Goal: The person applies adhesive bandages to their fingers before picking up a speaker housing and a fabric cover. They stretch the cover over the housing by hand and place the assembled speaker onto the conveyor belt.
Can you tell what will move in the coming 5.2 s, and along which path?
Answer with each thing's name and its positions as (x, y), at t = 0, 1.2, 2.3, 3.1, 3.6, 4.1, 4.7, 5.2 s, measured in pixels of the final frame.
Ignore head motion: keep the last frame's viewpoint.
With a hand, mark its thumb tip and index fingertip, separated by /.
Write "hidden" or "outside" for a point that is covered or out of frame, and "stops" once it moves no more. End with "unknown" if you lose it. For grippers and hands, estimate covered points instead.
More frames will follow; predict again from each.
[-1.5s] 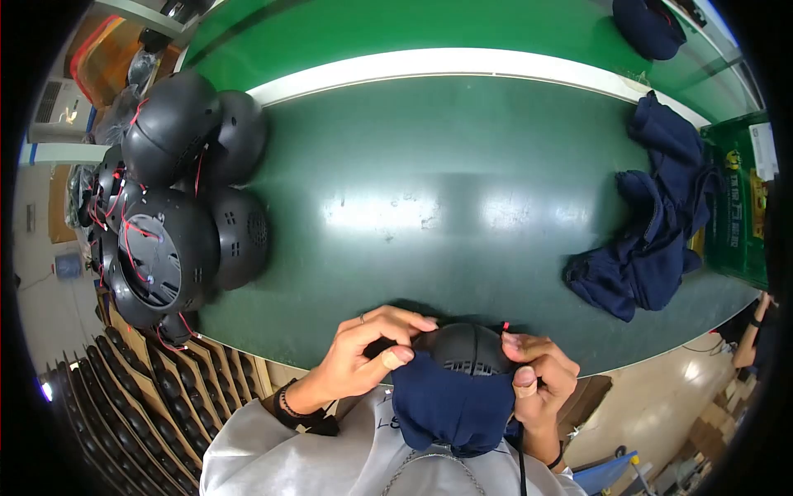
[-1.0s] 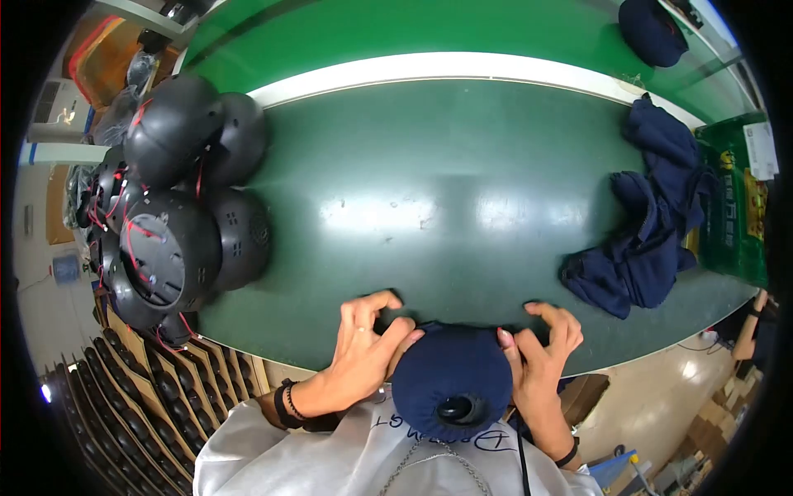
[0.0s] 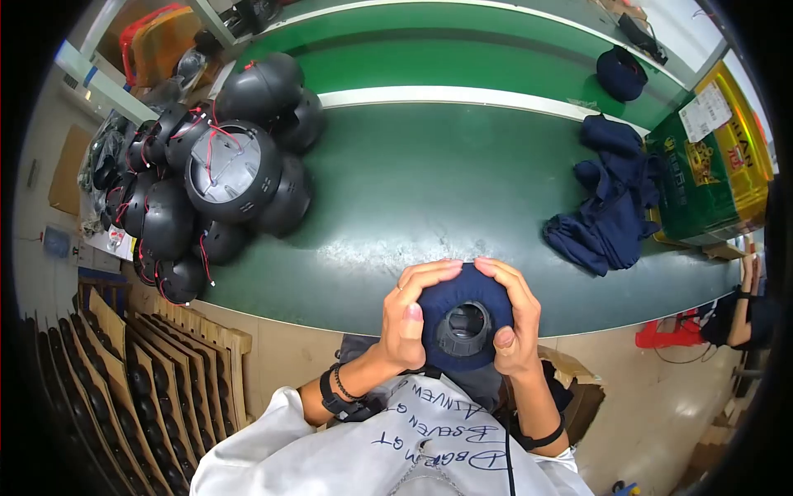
black round speaker housing: (466, 317) (463, 333) (466, 336) (462, 20) (576, 44) stops
navy fabric cover: (466, 300) (463, 343) (465, 340) (460, 23) (576, 50) stops
black round speaker housing: (233, 171) (233, 171) (233, 171) (228, 171) (384, 239) (463, 275) (464, 294) (464, 294)
navy fabric cover: (587, 239) (587, 239) (587, 239) (587, 239) (587, 239) (587, 239) (575, 263) (549, 311)
left hand: (419, 309)/(452, 269) (445, 323)/(455, 280) (461, 382)/(443, 282) (274, 194)/(167, 174) (301, 219)/(376, 199) (450, 346)/(435, 263) (525, 402)/(557, 346) (516, 348)/(530, 318)
right hand: (503, 337)/(485, 265) (489, 325)/(482, 275) (461, 373)/(503, 278) (454, 56)/(464, 12) (476, 269)/(481, 89) (496, 212)/(514, 175) (633, 263)/(643, 288) (553, 377)/(578, 300)

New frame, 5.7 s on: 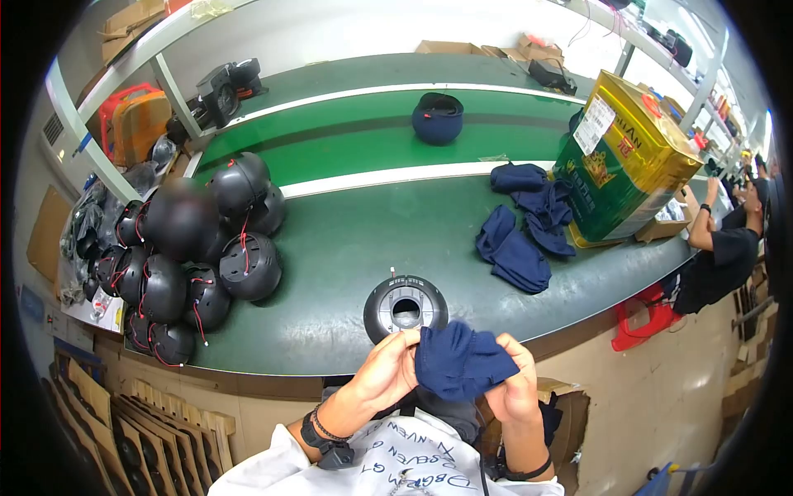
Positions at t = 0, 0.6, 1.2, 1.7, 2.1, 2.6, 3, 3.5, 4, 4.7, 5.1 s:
black round speaker housing: (405, 312) (405, 312) (405, 312) (409, 333) (414, 347) (414, 347) (414, 347) (417, 340) (413, 326) stops
navy fabric cover: (461, 361) (420, 410) (412, 417) (404, 384) (415, 412) (408, 400) (410, 397) (413, 381) (413, 346) (411, 337) (411, 335)
left hand: (414, 329)/(443, 331) (377, 357)/(396, 375) (379, 403)/(389, 405) (368, 387)/(381, 386) (368, 430)/(377, 423) (374, 410)/(379, 401) (382, 398)/(383, 386) (392, 370)/(381, 357) (383, 329)/(373, 324) (381, 320)/(374, 323) (382, 317)/(375, 319)
right hand: (492, 355)/(488, 352) (489, 378)/(463, 399) (449, 408)/(456, 415) (440, 387)/(450, 381) (450, 443)/(461, 427) (437, 410)/(446, 402) (433, 402)/(438, 390) (435, 376)/(458, 367) (448, 334)/(467, 343) (443, 311)/(455, 328) (444, 305)/(450, 322)

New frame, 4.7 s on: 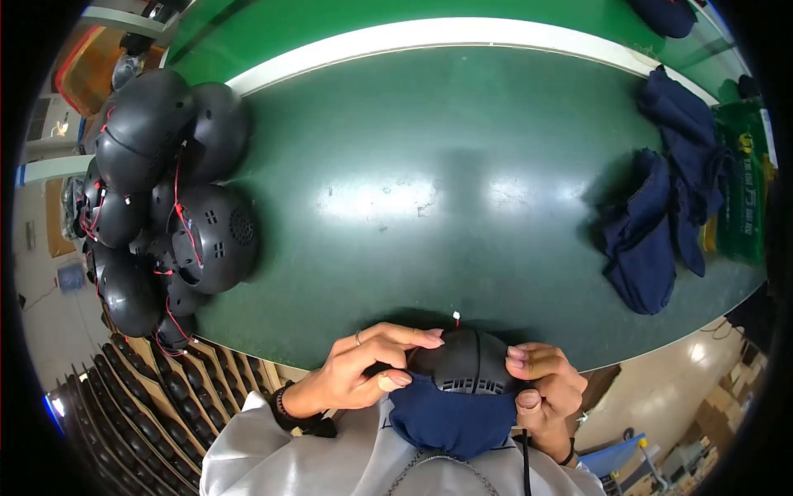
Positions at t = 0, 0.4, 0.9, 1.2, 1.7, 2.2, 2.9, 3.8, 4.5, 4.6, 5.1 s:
black round speaker housing: (461, 374) (463, 370) (463, 375) (461, 374) (459, 380) (452, 430) (449, 427) (451, 416) (451, 420) (454, 417) (456, 414)
navy fabric cover: (451, 419) (452, 409) (455, 415) (455, 414) (454, 399) (452, 424) (450, 415) (450, 416) (452, 419) (456, 418) (459, 406)
left hand: (410, 378)/(399, 366) (413, 355)/(403, 351) (411, 373)/(403, 355) (420, 403)/(409, 364) (426, 351)/(415, 343) (365, 394)/(373, 342) (392, 449)/(442, 380) (396, 412)/(424, 372) (427, 460)/(422, 407) (438, 459)/(431, 407) (397, 480)/(391, 389)
right hand: (513, 395)/(522, 387) (519, 370)/(520, 378) (517, 364)/(520, 380) (512, 374)/(521, 387) (510, 367)/(528, 377) (555, 388)/(549, 355) (478, 483)/(482, 366) (489, 473)/(478, 381) (470, 465)/(479, 396) (466, 458)/(471, 398) (467, 476)/(514, 418)

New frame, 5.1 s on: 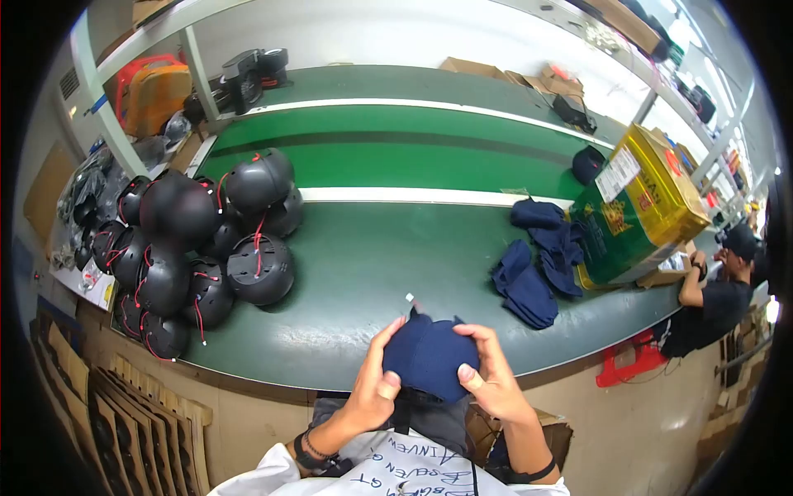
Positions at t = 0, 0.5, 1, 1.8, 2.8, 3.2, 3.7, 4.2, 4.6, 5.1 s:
black round speaker housing: (430, 356) (419, 137) (552, 196) stops
navy fabric cover: (430, 356) (430, 144) (521, 165) stops
black round speaker housing: (260, 269) (260, 269) (321, 316) (433, 365) (447, 355) stops
navy fabric cover: (529, 294) (529, 294) (529, 294) (523, 287) (491, 375) (503, 378) (473, 373) (471, 382) (480, 401) (436, 433)
left hand: (406, 374)/(395, 319) (297, 287)/(234, 254) (326, 336)/(305, 305) (444, 306)/(444, 300) (488, 356)/(488, 340) (491, 441)/(483, 428) (457, 393)/(446, 375) (447, 375)/(435, 352) (440, 432)/(454, 421) (433, 398)/(437, 401)
right hand: (450, 371)/(462, 326) (423, 167)/(429, 135) (396, 277)/(403, 211) (522, 298)/(545, 281) (532, 435)/(531, 368) (543, 345)/(547, 351) (507, 379)/(526, 379) (517, 381)/(536, 367) (522, 375)/(528, 370) (477, 445)/(485, 430)

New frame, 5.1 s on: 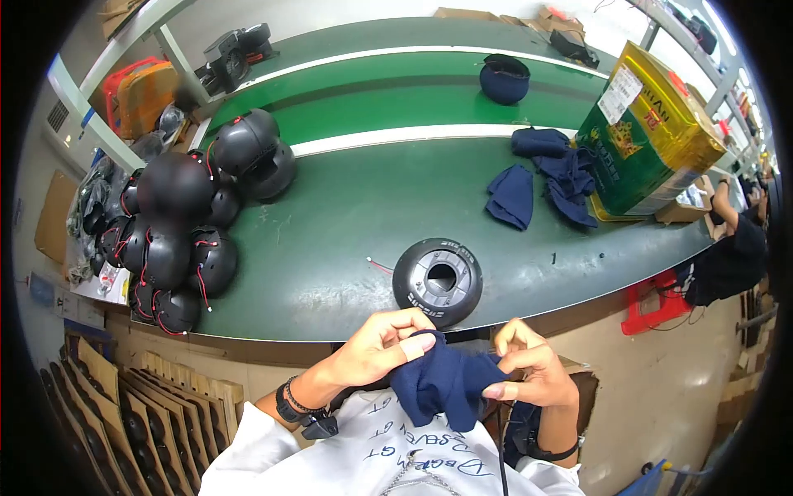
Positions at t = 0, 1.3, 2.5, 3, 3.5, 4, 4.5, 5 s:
black round speaker housing: (437, 281) (437, 281) (427, 260) (422, 227) (424, 230) (425, 253) (408, 244) (412, 260)
navy fabric cover: (446, 382) (432, 399) (432, 333) (432, 308) (429, 292) (431, 307) (423, 286) (425, 288)
left hand: (427, 338)/(433, 341) (387, 412)/(385, 403) (407, 318)/(391, 309) (395, 286)/(389, 290) (400, 275)/(393, 282) (398, 290)/(388, 291) (403, 333)/(411, 280) (394, 305)/(416, 271)
right hand: (483, 394)/(493, 376) (483, 423)/(470, 413) (464, 317)/(481, 313) (469, 280)/(482, 292) (468, 268)/(471, 288) (466, 284)/(479, 293) (449, 335)/(447, 274) (464, 298)/(436, 265)

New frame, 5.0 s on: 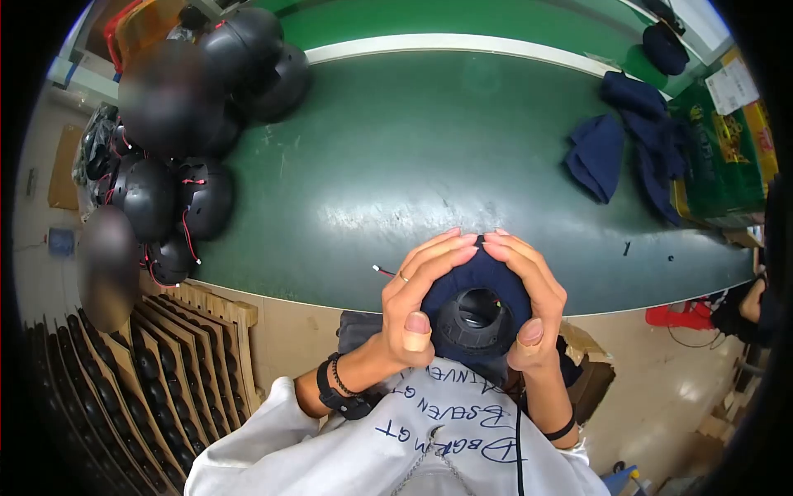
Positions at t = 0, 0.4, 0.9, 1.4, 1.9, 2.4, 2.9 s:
black round speaker housing: (476, 304) (477, 310) (474, 311) (484, 263) (478, 250) (461, 251) (450, 211)
navy fabric cover: (476, 288) (476, 323) (472, 330) (483, 277) (478, 266) (462, 270) (451, 237)
left hand: (424, 316)/(465, 248) (427, 289)/(464, 240) (436, 284)/(452, 236) (424, 332)/(424, 304) (459, 245)/(410, 216) (391, 237)/(387, 215) (362, 189)/(350, 172)
right hand: (534, 335)/(495, 244) (538, 291)/(498, 237) (541, 277)/(512, 236) (473, 362)/(518, 324) (536, 231)/(556, 249) (547, 243)/(552, 262) (545, 154)/(547, 180)

